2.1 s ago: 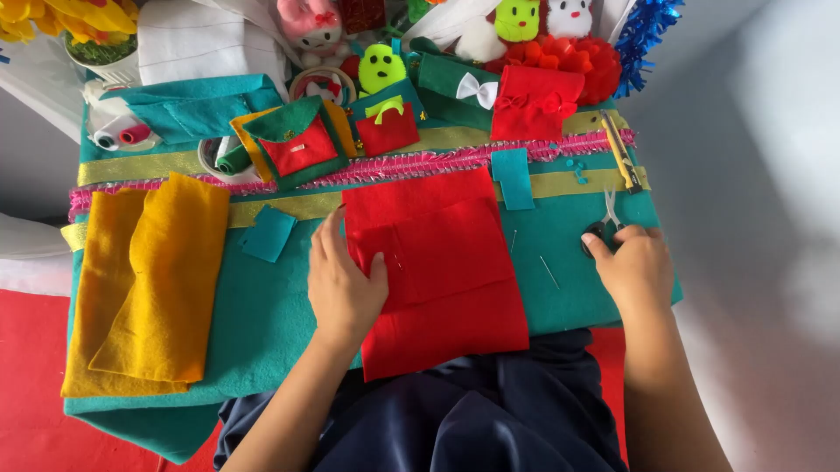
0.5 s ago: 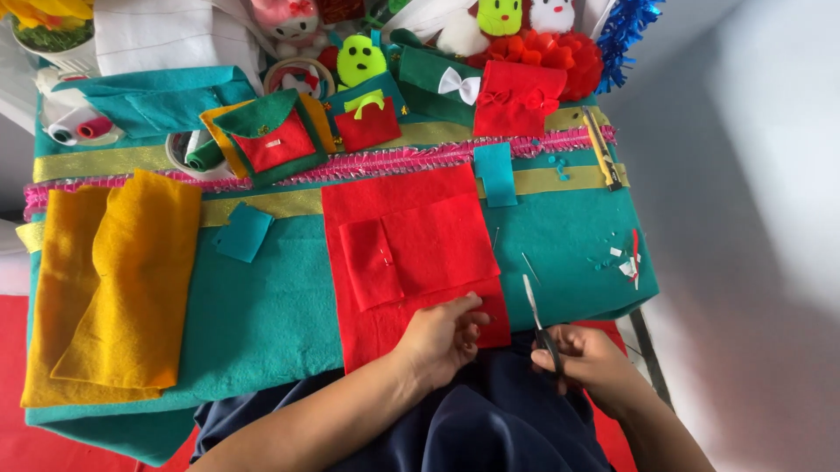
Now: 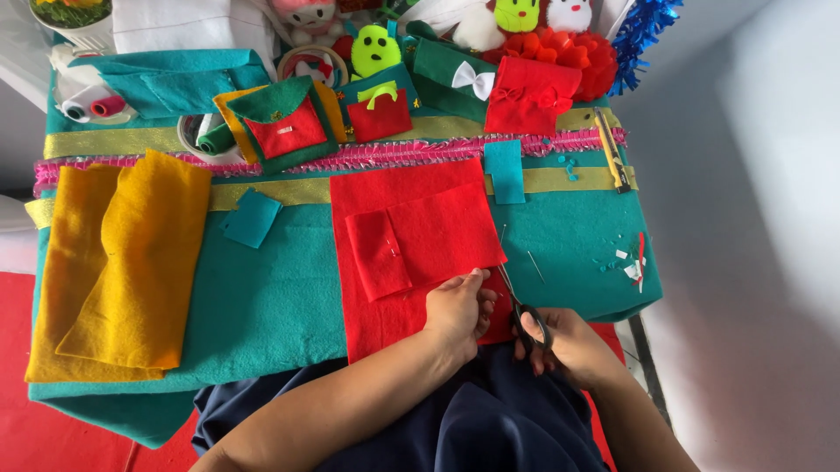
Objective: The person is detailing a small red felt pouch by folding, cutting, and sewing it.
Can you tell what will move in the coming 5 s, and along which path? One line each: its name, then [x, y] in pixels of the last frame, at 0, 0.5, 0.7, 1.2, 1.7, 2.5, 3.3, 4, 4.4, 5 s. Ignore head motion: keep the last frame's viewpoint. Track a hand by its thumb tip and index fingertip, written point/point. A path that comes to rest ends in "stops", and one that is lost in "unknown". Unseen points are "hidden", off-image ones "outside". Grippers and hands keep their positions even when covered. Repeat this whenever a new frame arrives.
black-handled scissors: [520, 312] [515, 296] [516, 295] [522, 298] [524, 295] [525, 295] [525, 296] [524, 293] [520, 278] [519, 276]
right hand: [520, 310]/[526, 341] [510, 297]/[524, 327] [510, 296]/[523, 327] [508, 305]/[518, 324] [508, 295]/[519, 324] [509, 295]/[523, 324] [505, 297]/[524, 323] [510, 294]/[525, 326] [500, 282]/[528, 310] [495, 280]/[522, 309]

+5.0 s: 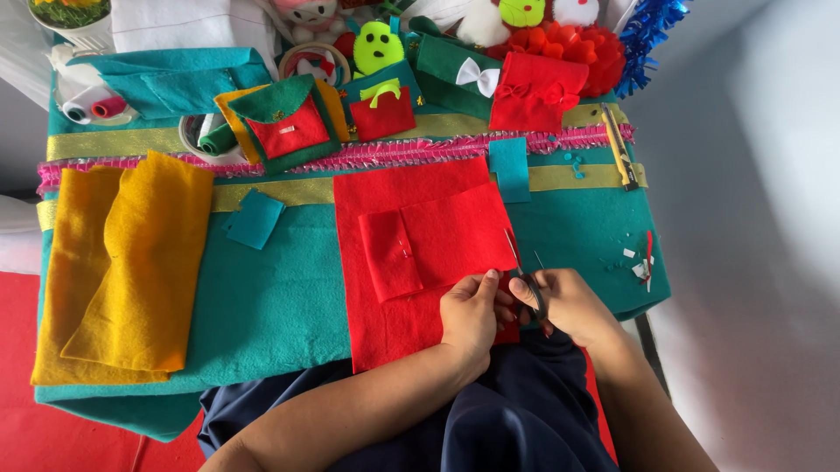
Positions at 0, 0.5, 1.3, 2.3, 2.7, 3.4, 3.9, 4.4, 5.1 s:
black-handled scissors: [524, 275] [523, 278] [520, 261] [517, 250] [515, 253] [515, 243] [509, 234] [507, 236] [585, 211]
left hand: [490, 273]/[505, 283] [490, 273]/[505, 282] [490, 273]/[505, 285] [491, 274]/[506, 287] [491, 275]/[506, 285] [493, 277]/[506, 287] [492, 279]/[505, 287] [492, 276]/[499, 290] [481, 318]/[484, 350]
right hand: [500, 279]/[527, 309] [502, 282]/[526, 307] [490, 253]/[528, 294] [490, 244]/[520, 284] [491, 251]/[522, 278] [490, 235]/[517, 273] [486, 228]/[513, 265] [486, 234]/[509, 262] [574, 252]/[614, 207]

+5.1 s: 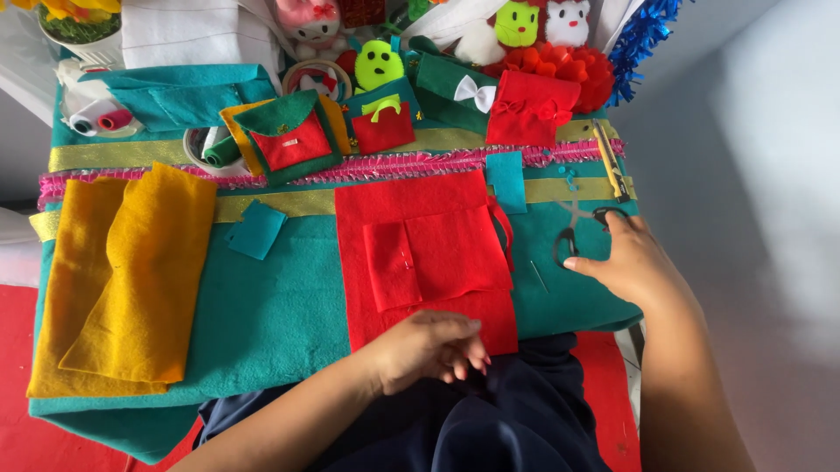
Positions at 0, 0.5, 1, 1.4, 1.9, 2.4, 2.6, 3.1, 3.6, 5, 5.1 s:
black-handled scissors: [579, 220] [561, 181] stops
small folded red felt piece: [436, 258] [437, 260] [425, 247] [458, 252] [428, 259] [412, 265] [411, 262] [406, 270] [410, 266] [418, 272] [419, 276]
thin red felt strip: [503, 227] [513, 224] [570, 202] stops
left hand: [479, 324]/[482, 356] [392, 273]/[354, 239] [413, 267]/[394, 225] [436, 290]/[402, 238] [411, 282]/[390, 241] [417, 294]/[384, 238] [417, 293]/[381, 235] [385, 278]/[353, 237] [415, 305]/[403, 265] [427, 279]/[435, 260] [423, 271]/[458, 263]
right hand: [568, 260]/[607, 216] [518, 230]/[521, 229] [515, 260]/[521, 278] [503, 232]/[470, 228] [466, 286]/[449, 242] [429, 296]/[411, 261] [427, 294]/[410, 258] [431, 280]/[426, 258] [434, 277]/[418, 256] [623, 222]/[619, 215] [632, 222]/[628, 214]

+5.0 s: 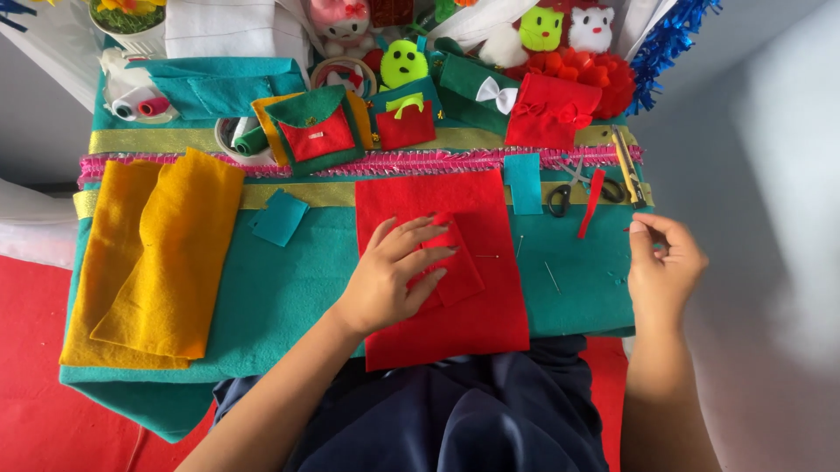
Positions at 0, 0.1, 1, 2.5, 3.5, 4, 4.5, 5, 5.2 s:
black-handled scissors: [579, 184] [579, 184] [579, 184] [579, 184] [674, 118] [586, 237] [576, 242] [611, 228] [604, 229]
small folded red felt piece: [436, 262] [436, 267] [432, 274] [431, 260] [433, 256] [435, 249] [423, 246] stops
left hand: [445, 270]/[453, 251] [440, 263]/[475, 256] [452, 255]/[472, 265] [430, 219]/[417, 205] [381, 222]/[390, 210] [406, 259]/[410, 225] [416, 263]/[410, 269] [431, 299]/[420, 283] [416, 280]/[425, 279]
right hand: [640, 224]/[636, 217] [649, 226]/[645, 217] [593, 190]/[599, 185] [471, 298]/[463, 278] [692, 157]/[702, 159] [624, 244]/[629, 234] [580, 250]/[602, 242] [610, 242]/[618, 232] [598, 256]/[603, 242]

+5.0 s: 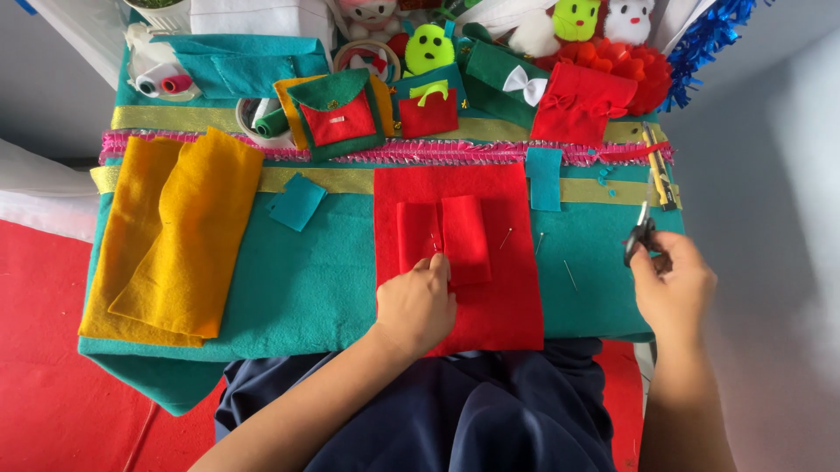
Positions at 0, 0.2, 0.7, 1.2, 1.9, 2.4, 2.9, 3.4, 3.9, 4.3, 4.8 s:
black-handled scissors: [640, 232] [636, 234] [491, 336] [474, 337] [470, 328] [464, 329] [465, 328] [472, 325] stops
left hand: [447, 295]/[437, 278] [434, 275]/[443, 275] [439, 270]/[444, 282] [446, 276]/[448, 283] [449, 275]/[450, 284] [439, 284]/[444, 282] [443, 275]/[442, 306] [450, 280]/[457, 301] [460, 280]/[452, 303] [460, 282]/[455, 305] [454, 290]/[455, 304]
right hand: [636, 247]/[645, 237] [624, 260]/[631, 246] [487, 337]/[481, 370] [468, 337]/[466, 369] [462, 329]/[458, 360] [456, 331]/[457, 360] [458, 331]/[458, 359] [465, 328]/[463, 355] [457, 335]/[474, 364] [457, 329]/[472, 359] [460, 325]/[465, 364]

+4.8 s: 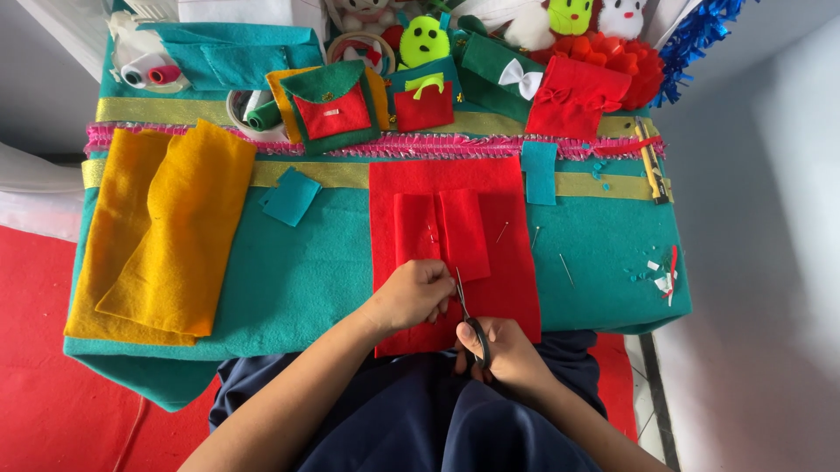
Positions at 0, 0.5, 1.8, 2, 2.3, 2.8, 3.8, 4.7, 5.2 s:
black-handled scissors: [467, 319] [468, 318] [466, 316] [465, 315] [465, 315] [465, 313] [464, 299] [460, 296] [458, 290]
right hand: [455, 321]/[460, 359] [453, 320]/[463, 358] [449, 320]/[461, 352] [449, 319]/[463, 351] [449, 320]/[467, 359] [452, 317]/[462, 352] [449, 302]/[455, 331] [443, 296]/[453, 326] [441, 289]/[453, 319]

